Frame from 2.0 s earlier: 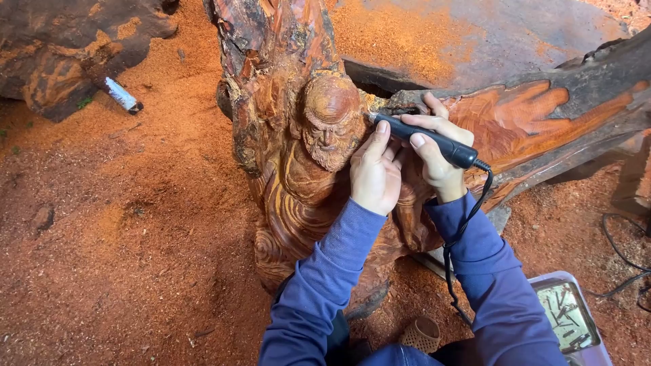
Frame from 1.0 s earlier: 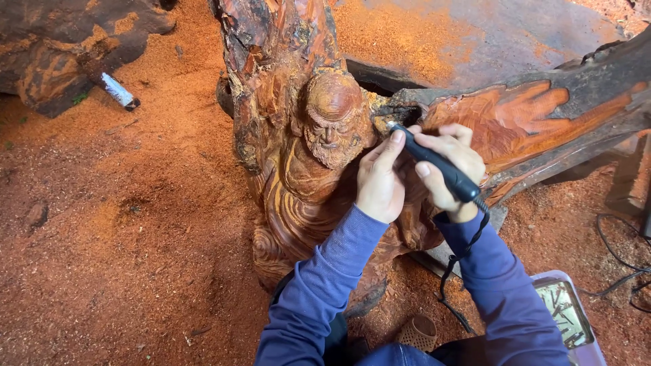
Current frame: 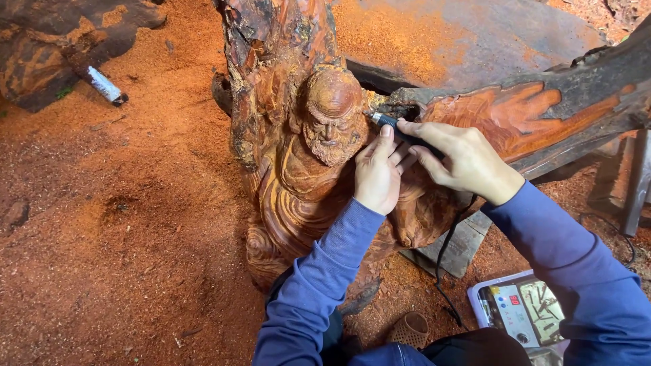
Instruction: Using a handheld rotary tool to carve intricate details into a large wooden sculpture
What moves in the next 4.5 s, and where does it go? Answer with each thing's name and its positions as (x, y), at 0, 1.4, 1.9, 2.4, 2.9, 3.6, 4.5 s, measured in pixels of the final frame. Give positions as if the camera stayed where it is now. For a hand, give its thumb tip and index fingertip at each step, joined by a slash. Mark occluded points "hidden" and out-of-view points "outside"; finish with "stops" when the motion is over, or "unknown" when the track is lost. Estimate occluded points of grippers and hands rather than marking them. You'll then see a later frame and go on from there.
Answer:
black corded rotary carving tool: (415, 139) (414, 146) (414, 150) (403, 161) (402, 161) (401, 160) (414, 153)
right hand: (409, 147)/(399, 130) (412, 157)/(398, 129) (411, 159)/(398, 131) (400, 172)/(392, 140) (395, 170)/(390, 137) (395, 170)/(390, 137) (410, 162)/(398, 132)

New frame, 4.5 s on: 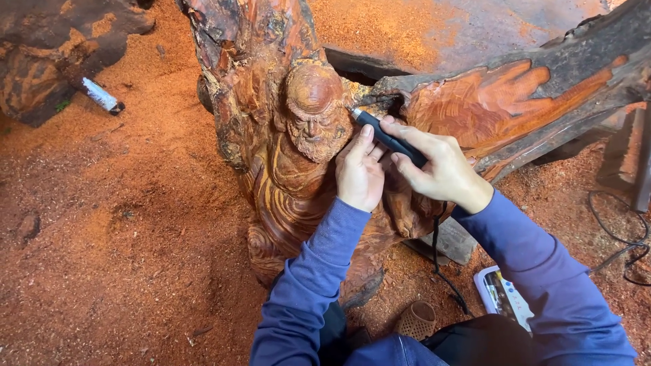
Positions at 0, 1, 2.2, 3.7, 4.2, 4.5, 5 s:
black corded rotary carving tool: (400, 144) (402, 142) (406, 144) stops
left hand: (370, 124)/(376, 119) (373, 124)/(380, 121) (376, 127)/(384, 121) (380, 132)/(387, 128) stops
right hand: (395, 154)/(380, 124) (400, 151)/(383, 125) (403, 154)/(386, 129) (406, 153)/(387, 134) stops

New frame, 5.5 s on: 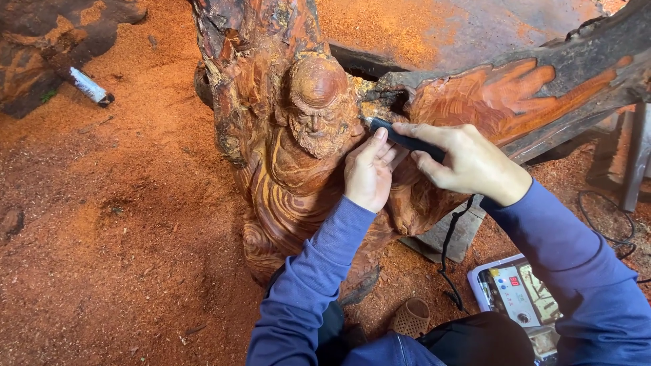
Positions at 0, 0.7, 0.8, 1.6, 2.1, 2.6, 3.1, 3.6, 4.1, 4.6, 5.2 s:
black corded rotary carving tool: (416, 143) (412, 146) (412, 147) (416, 146) (416, 146) (418, 145) (418, 146) (420, 144) (421, 145) (433, 179) (435, 134)
left hand: (383, 132)/(388, 130) (383, 129)/(391, 127) (383, 130)/(390, 130) (382, 138)/(387, 141) (383, 129)/(390, 132) (387, 131)/(391, 137) (382, 141)/(383, 147) (384, 135)/(386, 140) (384, 135)/(388, 137) (411, 146)/(419, 138) (394, 129)/(404, 117)
right hand: (417, 153)/(397, 133) (414, 156)/(393, 136) (415, 156)/(394, 136) (420, 158)/(400, 136) (419, 156)/(396, 139) (422, 156)/(401, 136) (422, 155)/(398, 138) (424, 152)/(400, 136) (421, 153)/(406, 139) (461, 185)/(424, 159) (441, 134)/(428, 118)

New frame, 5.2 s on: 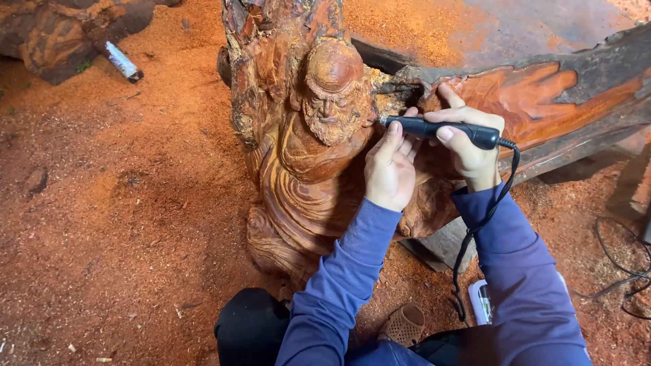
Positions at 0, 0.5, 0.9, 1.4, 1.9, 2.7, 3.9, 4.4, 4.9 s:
black corded rotary carving tool: (439, 130) (430, 130) (432, 130) (435, 131) (424, 143) (426, 150) (416, 159) (424, 150) (424, 149)
left hand: (399, 122)/(410, 111) (388, 119)/(403, 111) (389, 119)/(405, 112) (393, 116)/(407, 111) (388, 127)/(400, 120) (388, 129)/(398, 124) (380, 138)/(399, 132) (389, 130)/(405, 124) (389, 129)/(407, 125)
right hand: (445, 131)/(434, 114) (427, 130)/(420, 121) (429, 129)/(421, 121) (427, 129)/(421, 116) (425, 145)/(422, 127) (421, 150)/(421, 133) (407, 160)/(406, 146) (420, 149)/(419, 132) (420, 149)/(418, 136)

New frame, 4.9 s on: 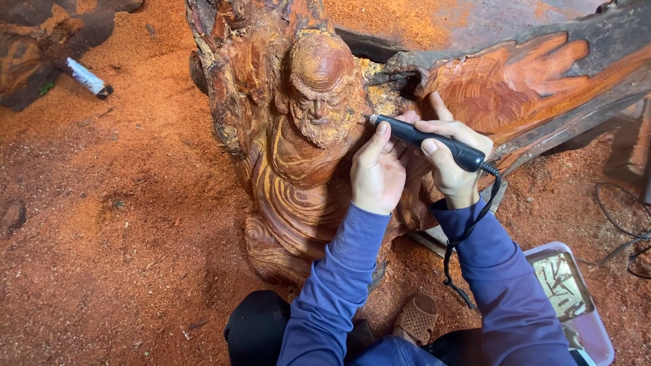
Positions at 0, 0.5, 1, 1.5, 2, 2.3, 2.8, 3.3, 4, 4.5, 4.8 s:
black corded rotary carving tool: (428, 140) (428, 143) (426, 171) (412, 165) (415, 166) (431, 187) (418, 160) stops
left hand: (388, 123)/(406, 116) (388, 120)/(406, 113) (391, 145)/(404, 135) (376, 141)/(397, 130) (380, 140)/(400, 129) (397, 161)/(413, 149) (379, 145)/(390, 132) (378, 141)/(389, 127) (386, 143)/(397, 130) (382, 139)/(394, 128) (381, 137)/(395, 126)
right hand: (425, 141)/(421, 127) (423, 144)/(421, 128) (425, 186)/(422, 160) (405, 178)/(404, 153) (408, 183)/(407, 155) (433, 222)/(428, 175) (433, 171)/(418, 146) (427, 170)/(417, 146) (435, 173)/(422, 148) (431, 170)/(420, 147) (428, 170)/(420, 146)

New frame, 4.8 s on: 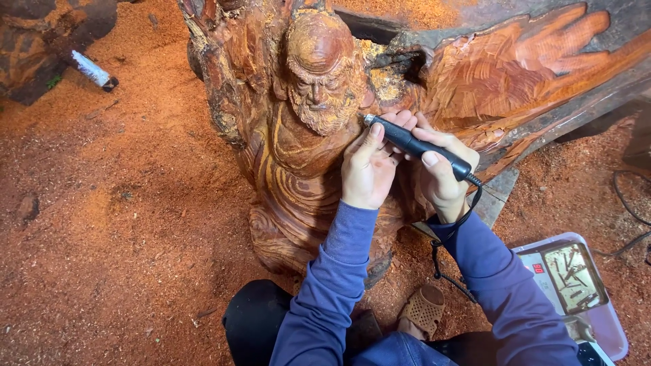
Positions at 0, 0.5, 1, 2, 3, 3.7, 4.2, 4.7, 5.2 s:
black corded rotary carving tool: (418, 145) (418, 162) (408, 157) (410, 157) (418, 165) (377, 156) (371, 150) stops
left hand: (380, 123)/(394, 111) (381, 142)/(384, 132) (376, 138)/(382, 126) (380, 136)/(384, 125) (389, 139)/(395, 130) (360, 125)/(369, 116) (350, 116)/(365, 117) (353, 119)/(366, 116) (354, 121)/(366, 118)
right hand: (428, 156)/(420, 132) (429, 173)/(414, 141) (417, 165)/(405, 143) (420, 167)/(407, 143) (429, 176)/(414, 150) (387, 187)/(381, 144) (372, 176)/(368, 141) (373, 175)/(369, 141) (368, 171)/(362, 141)

